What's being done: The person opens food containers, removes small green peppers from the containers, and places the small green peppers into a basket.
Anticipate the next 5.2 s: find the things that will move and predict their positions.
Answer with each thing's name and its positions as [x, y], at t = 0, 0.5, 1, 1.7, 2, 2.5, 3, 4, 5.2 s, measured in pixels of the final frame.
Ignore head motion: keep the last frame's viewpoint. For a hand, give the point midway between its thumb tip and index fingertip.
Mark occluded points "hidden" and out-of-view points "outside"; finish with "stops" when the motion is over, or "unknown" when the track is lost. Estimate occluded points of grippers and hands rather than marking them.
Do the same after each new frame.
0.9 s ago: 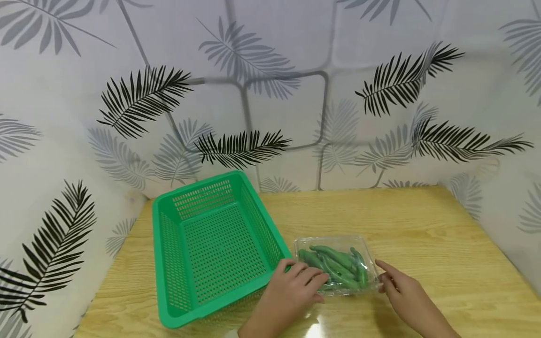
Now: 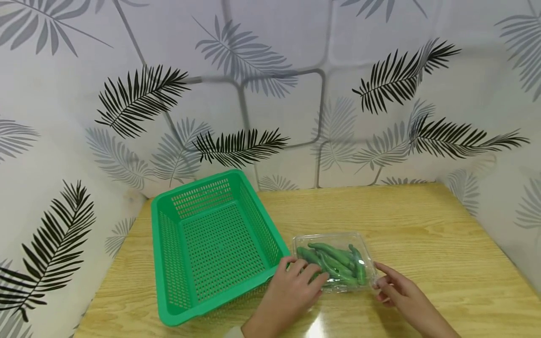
clear plastic clamshell container: [333, 262] [333, 262] [337, 267] [344, 277] [343, 274] [343, 272] [345, 272] [344, 273] [338, 273]
left hand: [322, 273] [322, 271] [319, 268] [318, 243] [309, 225] [307, 211] [313, 220] [309, 245] [262, 233]
right hand: [368, 262] [367, 266] [369, 273] [377, 281] [380, 284] [378, 284] [381, 284] [381, 285] [370, 266]

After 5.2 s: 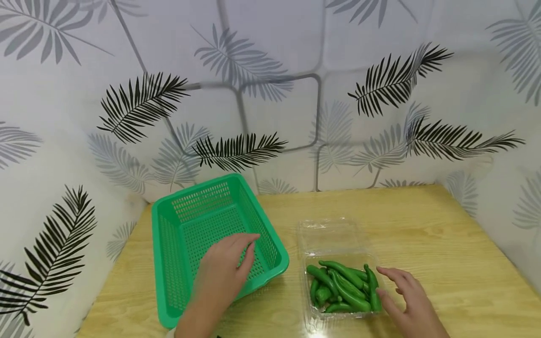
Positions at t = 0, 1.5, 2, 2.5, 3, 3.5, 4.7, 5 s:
green plastic basket: [216, 248] [217, 247] [218, 249] [220, 250] [224, 253] [236, 258] [243, 261] [243, 261]
pair of small green peppers: [343, 271] [342, 271] [340, 269] [341, 260] [331, 252] [318, 244] [258, 298] [258, 310]
left hand: [260, 235] [161, 229] [166, 230] [166, 229] [170, 231] [186, 231] [195, 231] [195, 232]
right hand: [368, 268] [344, 266] [342, 267] [342, 255] [334, 246] [325, 237] [264, 290] [265, 299]

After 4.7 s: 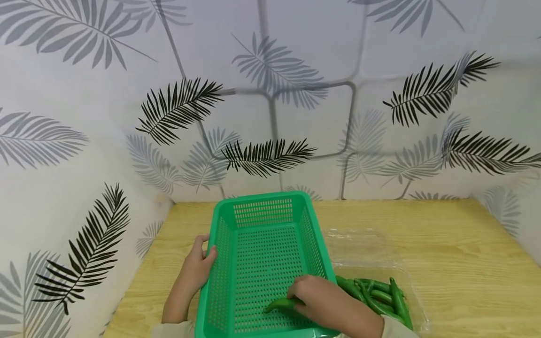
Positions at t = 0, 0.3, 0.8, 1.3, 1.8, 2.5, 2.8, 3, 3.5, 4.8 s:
pair of small green peppers: [286, 306] [285, 318] [284, 322] [289, 319] stops
small green pepper: [350, 287] [350, 287] [350, 287] [350, 287] [350, 287] [350, 287] [349, 282] [350, 283] [349, 284] [353, 265]
right hand: [291, 298] [291, 308] [296, 315] [283, 293] [305, 265] [338, 264] [344, 273] [344, 276] [344, 279] [348, 261]

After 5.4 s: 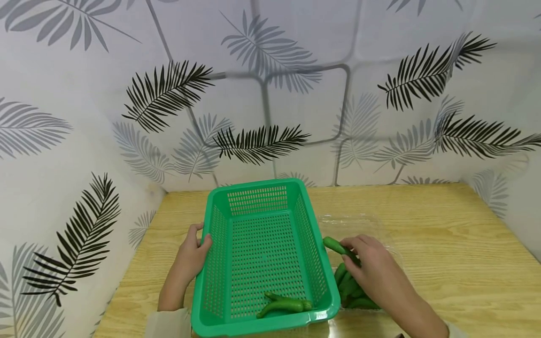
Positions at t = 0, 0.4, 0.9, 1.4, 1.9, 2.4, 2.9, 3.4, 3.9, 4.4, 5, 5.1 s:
small green pepper: [341, 249] [333, 252] [320, 257] [303, 259] [291, 264] [284, 269] [280, 275] [280, 280] [281, 284] [284, 284] [295, 284] [295, 284]
right hand: [337, 246] [329, 249] [317, 253] [303, 255] [292, 261] [285, 265] [283, 270] [283, 273] [286, 277] [288, 278] [275, 263] [275, 263]

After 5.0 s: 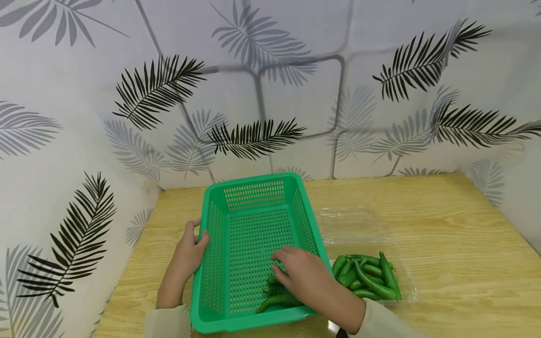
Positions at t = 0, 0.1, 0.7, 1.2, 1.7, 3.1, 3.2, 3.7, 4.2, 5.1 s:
small curved green pepper: [371, 284] [371, 284] [371, 284] hidden hidden [365, 276] [365, 276] [365, 277] [362, 267] [341, 257]
right hand: [272, 259] [273, 258] [289, 253] [311, 251] [325, 251] [354, 266] [355, 268] [358, 271] [356, 260] [335, 250]

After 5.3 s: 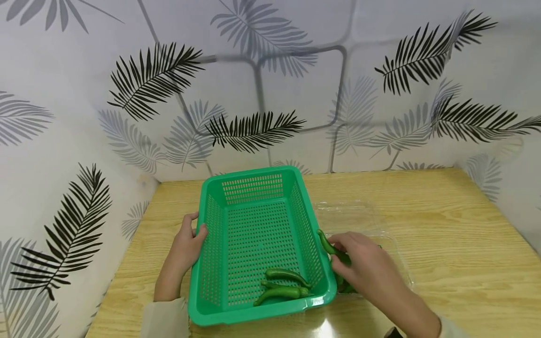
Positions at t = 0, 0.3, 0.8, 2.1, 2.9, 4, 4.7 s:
small curved green pepper: [333, 251] [322, 251] [302, 255] [283, 264] [280, 274] stops
right hand: [328, 243] [318, 244] [299, 248] [282, 258] [288, 270] [278, 266] [282, 255]

